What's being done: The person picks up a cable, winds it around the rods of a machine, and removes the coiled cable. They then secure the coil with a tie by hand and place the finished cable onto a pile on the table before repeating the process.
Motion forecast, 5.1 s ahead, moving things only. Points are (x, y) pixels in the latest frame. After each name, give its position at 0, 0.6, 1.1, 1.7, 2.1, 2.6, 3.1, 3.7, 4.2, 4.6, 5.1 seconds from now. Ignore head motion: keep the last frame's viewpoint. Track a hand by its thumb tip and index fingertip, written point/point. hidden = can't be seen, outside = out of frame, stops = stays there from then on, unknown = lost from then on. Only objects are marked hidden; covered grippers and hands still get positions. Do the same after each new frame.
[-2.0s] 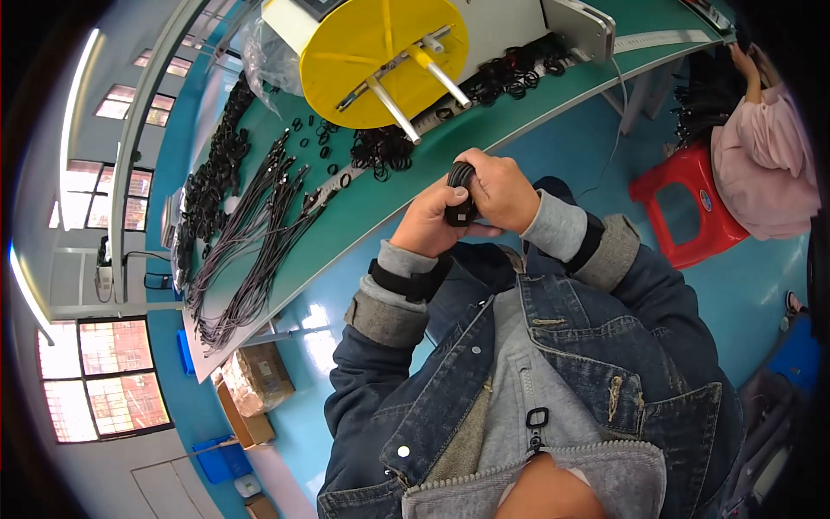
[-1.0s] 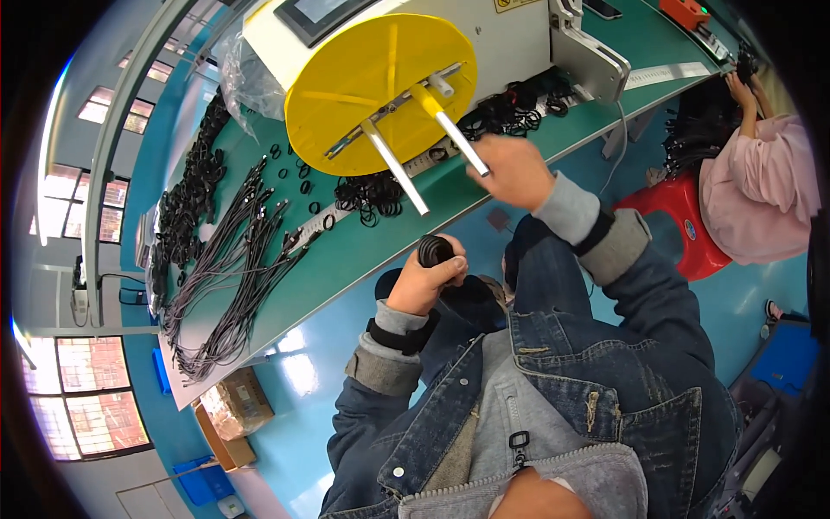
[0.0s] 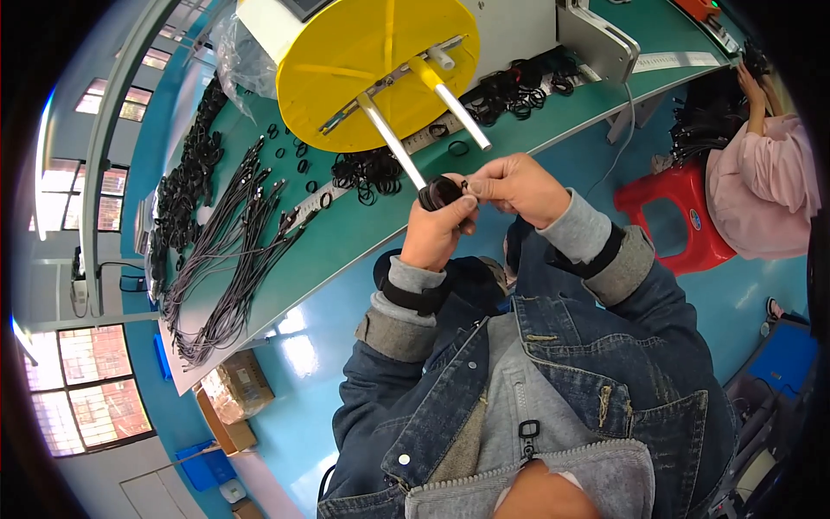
black cable: (440, 195) (468, 240) (488, 238) (471, 234) (478, 245) (482, 228) (471, 231) (451, 250) (189, 244) hidden hidden
black cable: hidden hidden hidden hidden hidden hidden hidden hidden hidden (275, 271) (324, 288)
black elastic tie: (466, 186) (494, 213) (474, 248) (470, 231) (478, 241) hidden hidden hidden hidden hidden hidden
left hand: (468, 193)/(464, 186) (490, 255)/(495, 247) (503, 280)/(506, 263) (486, 252)/(497, 229) (467, 244)/(498, 233) (473, 251)/(476, 234) (472, 245)/(467, 236) (480, 272)/(469, 258) (209, 243)/(217, 245) (272, 277)/(267, 275) (313, 286)/(314, 289)
right hand: (473, 183)/(470, 190) (502, 221)/(478, 209) (493, 262)/(469, 235) (501, 214)/(493, 209) (482, 224)/(476, 216) (498, 216)/(498, 199) (488, 225)/(487, 205) (438, 260)/(451, 251) (450, 273)/(463, 264) (467, 275)/(477, 268) (427, 279)/(410, 237)

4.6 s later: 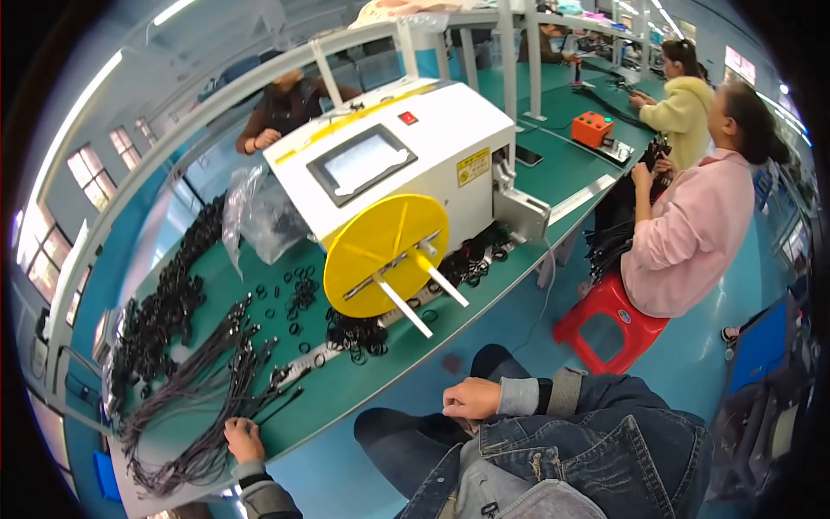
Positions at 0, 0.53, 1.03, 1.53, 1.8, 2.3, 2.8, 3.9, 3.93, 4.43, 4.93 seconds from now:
black cable: (257, 423) (342, 419) (403, 293) (387, 282) (380, 289) (380, 285) (405, 281) (416, 290) (416, 290) (426, 292) (449, 309)
left hand: (253, 428)/(249, 425) (325, 423)/(325, 425) (391, 314)/(387, 303) (380, 293)/(377, 285) (372, 301)/(369, 294) (367, 306)/(361, 296) (386, 329)/(378, 316) (406, 313)/(379, 270) (409, 313)/(380, 270) (424, 304)/(413, 291) (450, 327)/(435, 319)
right hand: (445, 413)/(451, 408) (428, 404)/(415, 371) (462, 281)/(466, 270) (429, 262)/(437, 254) (458, 287)/(464, 282) (479, 331)/(482, 331) (478, 337)/(482, 338) (426, 299)/(432, 247) (426, 300)/(430, 245) (430, 308)/(433, 273) (446, 314)/(451, 299)

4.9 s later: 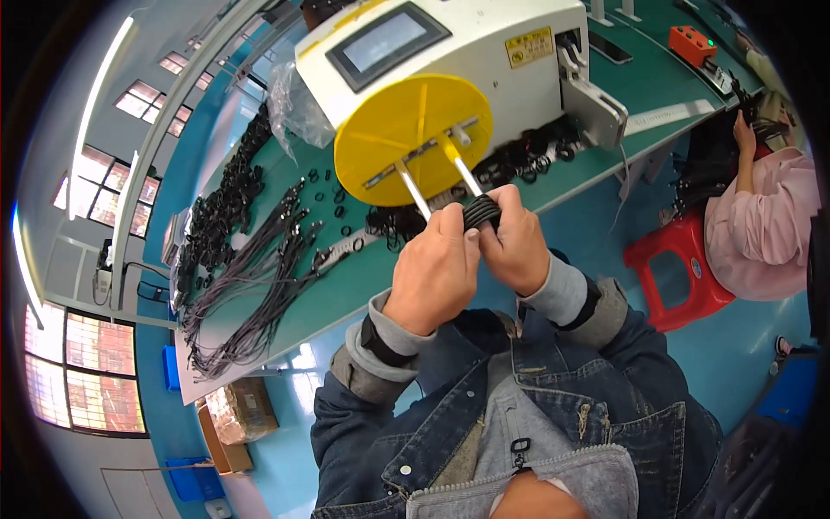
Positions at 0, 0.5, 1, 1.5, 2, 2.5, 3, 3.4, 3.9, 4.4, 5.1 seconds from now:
black cable: (480, 211) (469, 266) (478, 293) (479, 294) (463, 288) (433, 268) (450, 282) (467, 288) (470, 290) (463, 292) (487, 293)
black elastic tie: hidden hidden hidden hidden hidden (456, 269) (481, 305) (490, 271) (478, 310) hidden hidden
left hand: (474, 234)/(460, 221) (468, 280)/(484, 263) (492, 291)/(491, 301) (498, 300)/(491, 315) (479, 303)/(481, 304) (461, 278)/(459, 270) (470, 289)/(470, 291) (488, 302)/(488, 301) (495, 309)/(492, 282) (492, 323)/(493, 299) (514, 317)/(504, 284)
right hand: (478, 216)/(486, 199) (477, 248)/(477, 235) (486, 269)/(490, 259) (485, 287)/(485, 280) (481, 268)/(476, 259) (463, 263)/(466, 275) (489, 306)/(479, 310) (496, 295)/(476, 261) (485, 311)/(463, 277) (459, 298)/(452, 254) (470, 289)/(482, 279)

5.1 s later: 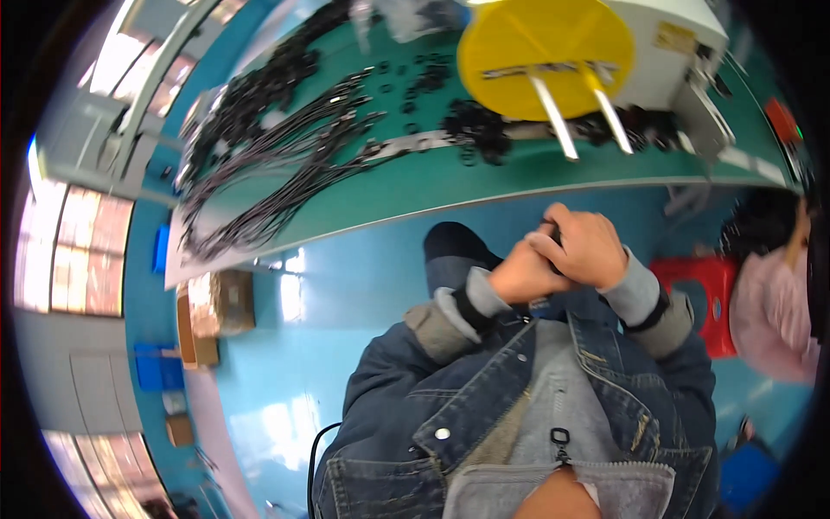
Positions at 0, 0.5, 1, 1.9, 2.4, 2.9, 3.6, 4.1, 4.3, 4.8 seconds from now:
black cable: (555, 243) (522, 240) hidden hidden hidden hidden hidden hidden hidden hidden
black cable: hidden hidden hidden (283, 199) (512, 169) (536, 83) (510, 77) (557, 94) (558, 97) (574, 96)
left hand: (575, 278)/(572, 240) (542, 260)/(538, 249) (301, 172)/(285, 172) (280, 200)/(287, 196) (509, 165)/(514, 148) (522, 90)/(520, 83) (499, 97)/(495, 88) (510, 123)/(507, 104) (517, 133)/(514, 114) (579, 122)/(580, 101)
right hand: (540, 232)/(553, 226) (509, 241)/(527, 235) (528, 250)/(534, 247) (549, 230)/(548, 200) (633, 178)/(642, 159) (582, 91)/(592, 92) (614, 206)/(616, 207) unknown

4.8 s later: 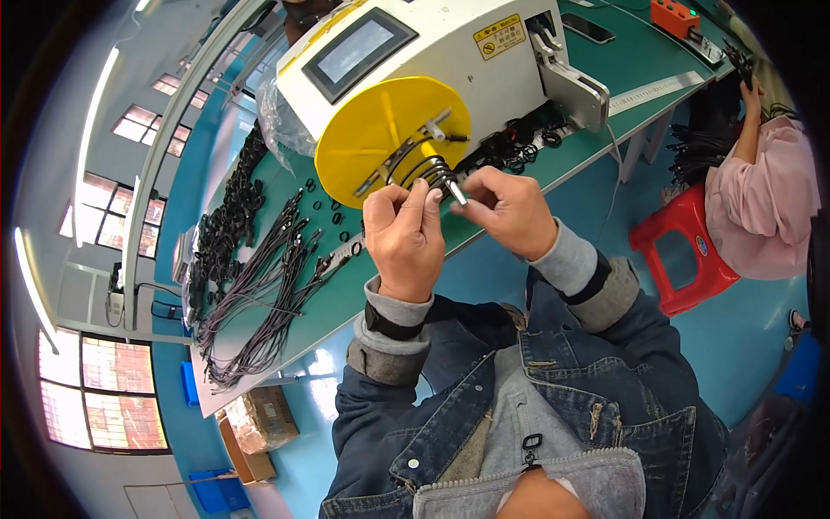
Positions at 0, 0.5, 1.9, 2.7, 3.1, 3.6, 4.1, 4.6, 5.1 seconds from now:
black cable: (423, 171) (427, 177) (470, 222) (472, 298) (470, 307) (470, 305) (473, 309) (471, 312) (482, 291)
left hand: (431, 195)/(422, 179) (415, 201)/(381, 158) (471, 247)/(458, 236) (484, 289)/(488, 310) (482, 280)/(485, 316) (484, 314)/(487, 329) (476, 333)/(490, 330) (477, 325)/(484, 320) (500, 307)/(497, 310)
right hand: (464, 202)/(473, 195) (451, 188)/(457, 134) (473, 223)/(475, 213) (471, 283)/(472, 271) (479, 287)/(479, 276) (472, 303)/(471, 294) (481, 303)/(483, 298) (477, 304)/(481, 297) (494, 280)/(482, 261)

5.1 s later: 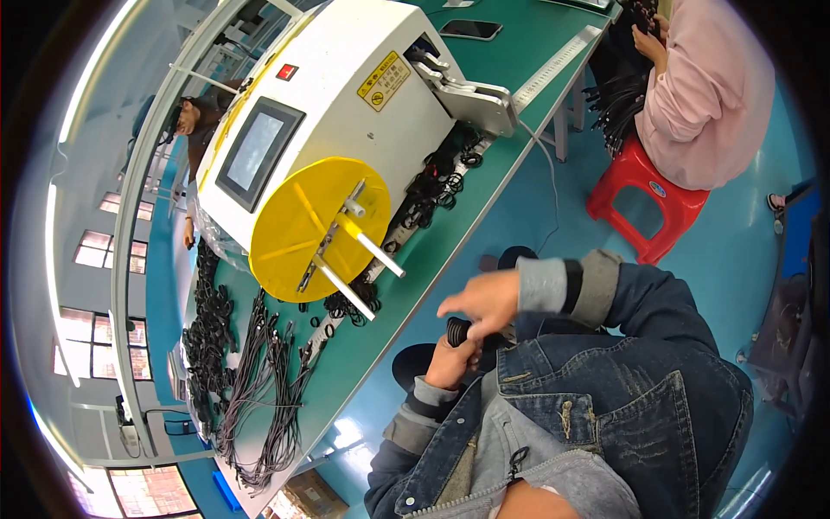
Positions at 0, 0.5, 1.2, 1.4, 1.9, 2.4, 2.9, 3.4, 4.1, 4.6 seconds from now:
black cable: (458, 331) (454, 329) (414, 312) (412, 311) (409, 316) (426, 322) (450, 327) (448, 331) (460, 329) (465, 329)
black elastic tie: hidden hidden hidden hidden (426, 302) (444, 311) (441, 335) (446, 327) hidden hidden
left hand: (481, 340)/(479, 342) (478, 329)/(478, 334) (436, 305)/(438, 311) (437, 306)/(440, 312) (427, 307)/(434, 306) (447, 321)/(452, 324) (467, 341)/(471, 334) (430, 326)/(454, 313) (452, 330)/(469, 316) (488, 341)/(481, 326)
right hand: (463, 319)/(446, 305) (435, 159)/(432, 154) (430, 210)/(433, 212) (429, 215)/(432, 212) (429, 302)/(434, 309) (450, 322)/(439, 319) (460, 336)/(435, 317) (451, 316)/(442, 303) (466, 312)/(466, 301) (468, 335)/(457, 321)

